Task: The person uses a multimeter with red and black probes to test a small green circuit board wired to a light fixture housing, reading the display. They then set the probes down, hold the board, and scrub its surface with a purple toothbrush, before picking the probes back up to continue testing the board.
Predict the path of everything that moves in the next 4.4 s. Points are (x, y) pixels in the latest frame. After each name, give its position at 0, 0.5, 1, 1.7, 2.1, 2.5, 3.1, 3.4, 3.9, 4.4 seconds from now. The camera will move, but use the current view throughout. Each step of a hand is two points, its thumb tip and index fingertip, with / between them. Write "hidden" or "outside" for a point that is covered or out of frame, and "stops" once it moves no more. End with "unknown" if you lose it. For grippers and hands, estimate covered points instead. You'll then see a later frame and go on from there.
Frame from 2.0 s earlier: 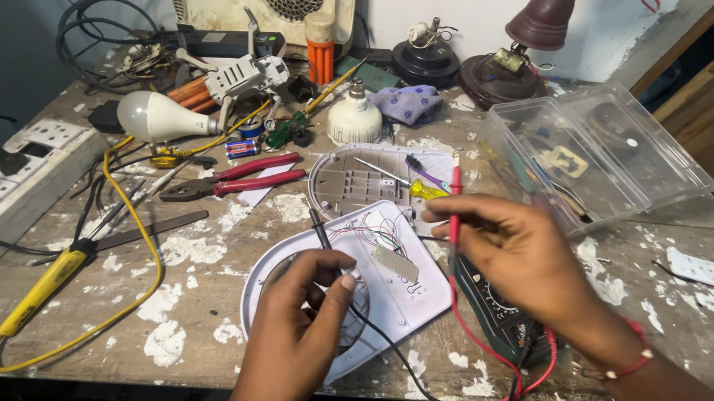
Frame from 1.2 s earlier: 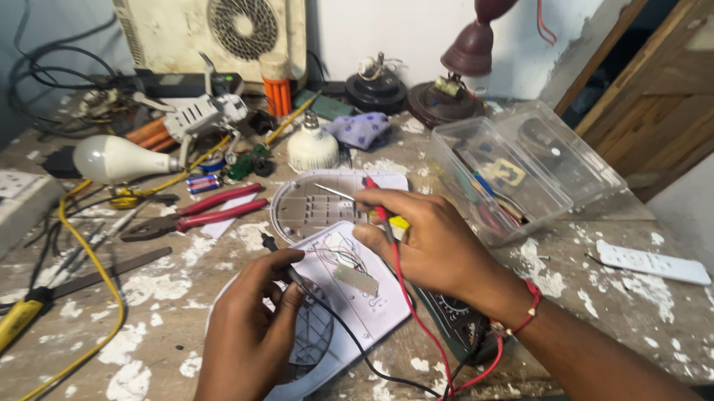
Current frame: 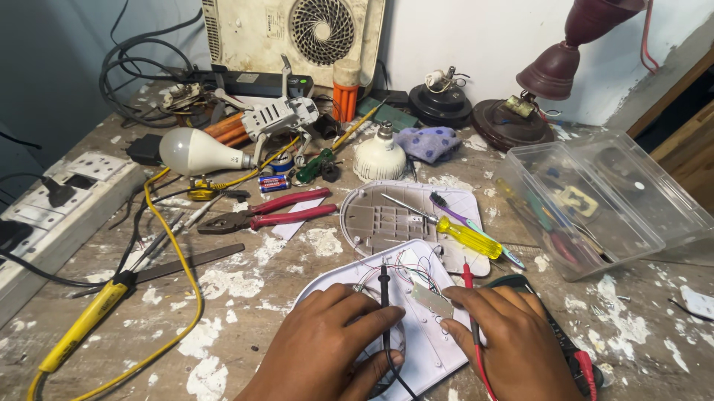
red multimeter probe: (472, 306) (467, 305) (473, 300) (481, 294) (483, 272) (478, 276) (473, 273) (472, 275) (473, 271) (505, 279)
black multimeter probe: (385, 301) (390, 312) (399, 315) (409, 322) (412, 317) (420, 317) (420, 310) (423, 309) (425, 303) (424, 301)
small green circuit board: (432, 301) (425, 287) (432, 289) (441, 288) (444, 275) (444, 276) (438, 274) (436, 276) (437, 271) (440, 267)
left hand: (391, 356)/(394, 318) (393, 373)/(399, 329) (392, 380)/(407, 339) (399, 387)/(416, 348) (401, 384)/(419, 344) (400, 382)/(426, 343) (395, 373)/(426, 332) (396, 369)/(429, 331) (402, 362)/(434, 324) (405, 358)/(433, 320)
right hand: (448, 329)/(448, 289) (451, 321)/(446, 291) (453, 312)/(448, 285) (458, 304)/(452, 278) (463, 283)/(458, 261) (458, 283)/(456, 265) (458, 279)/(453, 264) (452, 277)/(449, 267) (451, 274)/(449, 261) (474, 269)/(470, 248)

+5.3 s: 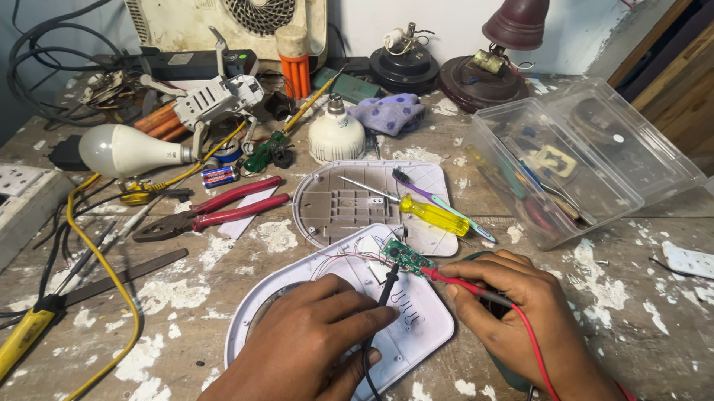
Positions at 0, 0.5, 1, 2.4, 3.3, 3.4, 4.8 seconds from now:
red multimeter probe: (463, 286) (464, 286) (462, 283) (460, 320) (448, 319) (460, 321) (446, 273)
black multimeter probe: (384, 295) (384, 299) (387, 300) (391, 297) (393, 300) (394, 300) (368, 275)
left hand: (363, 361)/(391, 315) (358, 365)/(389, 321) (361, 364)/(393, 322) (368, 357)/(392, 315) (374, 360)/(397, 318) (371, 361)/(399, 318) (352, 319)/(359, 272)
right hand: (450, 292)/(447, 269) (449, 293)/(444, 268) (447, 290)/(442, 266) (445, 322)/(454, 308) (436, 331)/(446, 300) (447, 330)/(454, 296) (424, 273)/(433, 260)

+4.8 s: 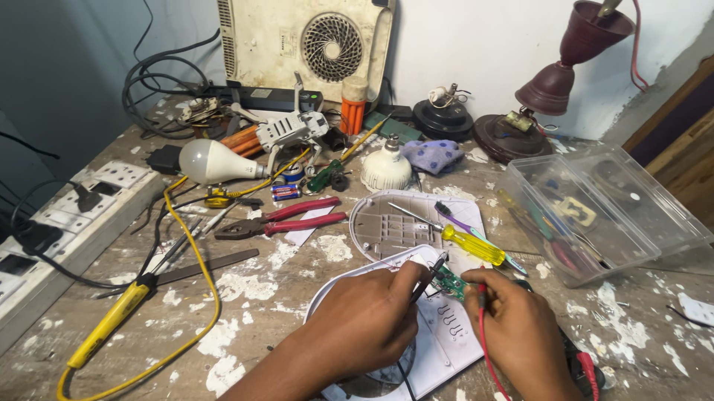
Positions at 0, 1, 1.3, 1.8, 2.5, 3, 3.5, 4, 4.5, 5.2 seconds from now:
red multimeter probe: (482, 294) (506, 304) (484, 336) (487, 322) (479, 330) stops
black multimeter probe: (424, 283) (426, 282) (428, 282) (428, 281) (427, 280) (429, 282) (434, 303) stops
left hand: (408, 319)/(415, 279) (410, 320)/(421, 283) (408, 323)/(419, 285) (409, 322)/(419, 287) (405, 328)/(417, 289) (407, 328)/(418, 291) (411, 339)/(428, 311) stops
right hand: (463, 292)/(470, 283) (483, 300)/(498, 270) (474, 338)/(484, 318) (477, 323)/(492, 302) (470, 329)/(480, 312) stops

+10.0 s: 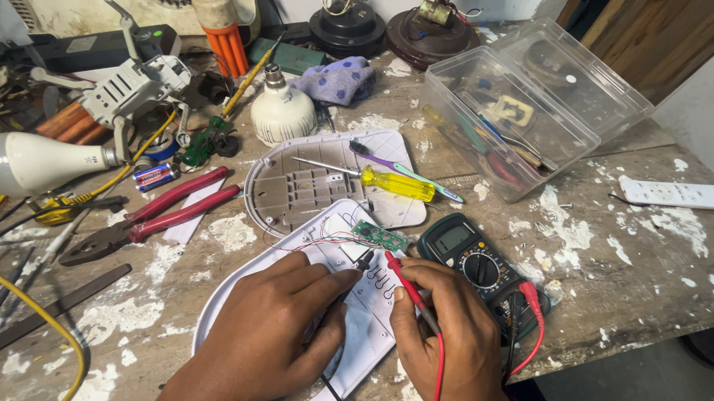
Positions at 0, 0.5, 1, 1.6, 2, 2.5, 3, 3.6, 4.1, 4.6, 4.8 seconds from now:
red multimeter probe: (412, 292) (416, 294) (414, 294) (415, 293) (416, 295) (463, 265) (419, 225) (413, 220) (414, 219) (413, 220) (426, 220)
small green circuit board: (379, 236) (379, 236) (379, 236) (379, 236) (379, 236) (379, 236) (369, 247) (369, 245) (371, 240) stops
right hand: (401, 290)/(412, 267) (404, 290)/(414, 269) (403, 290)/(412, 268) (402, 290)/(413, 268) (405, 292)/(414, 270) (431, 275)/(430, 252) (397, 253)/(395, 235) (391, 249)/(390, 234) (393, 248)/(390, 228) (392, 248)/(391, 227) (413, 242)/(402, 206)

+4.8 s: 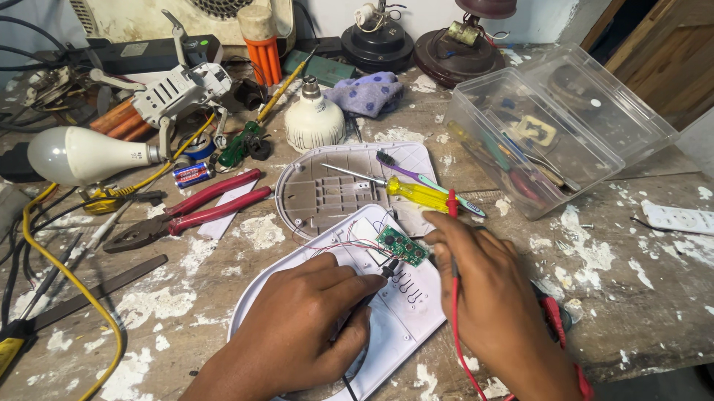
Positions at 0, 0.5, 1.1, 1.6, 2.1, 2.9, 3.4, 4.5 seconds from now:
red multimeter probe: (453, 231) (451, 301) (437, 305) (437, 305) (437, 304) (438, 320) (459, 282) (440, 243)
black multimeter probe: (384, 276) (384, 277) (383, 277) (384, 278) (386, 278) (384, 286) (374, 293) (360, 279)
left hand: (359, 323)/(376, 288) (361, 324)/(375, 289) (361, 323)/(377, 288) (361, 325)/(378, 291) (364, 324)/(380, 291) (360, 332)/(379, 297) (348, 337)/(368, 301) (342, 318)/(353, 286)
right hand: (440, 251)/(430, 215) (441, 303)/(449, 270) (426, 308)/(439, 294) (425, 307)/(439, 293) (425, 307)/(437, 293) (429, 319)/(437, 308) (444, 288)/(443, 258) (419, 264)/(416, 245)

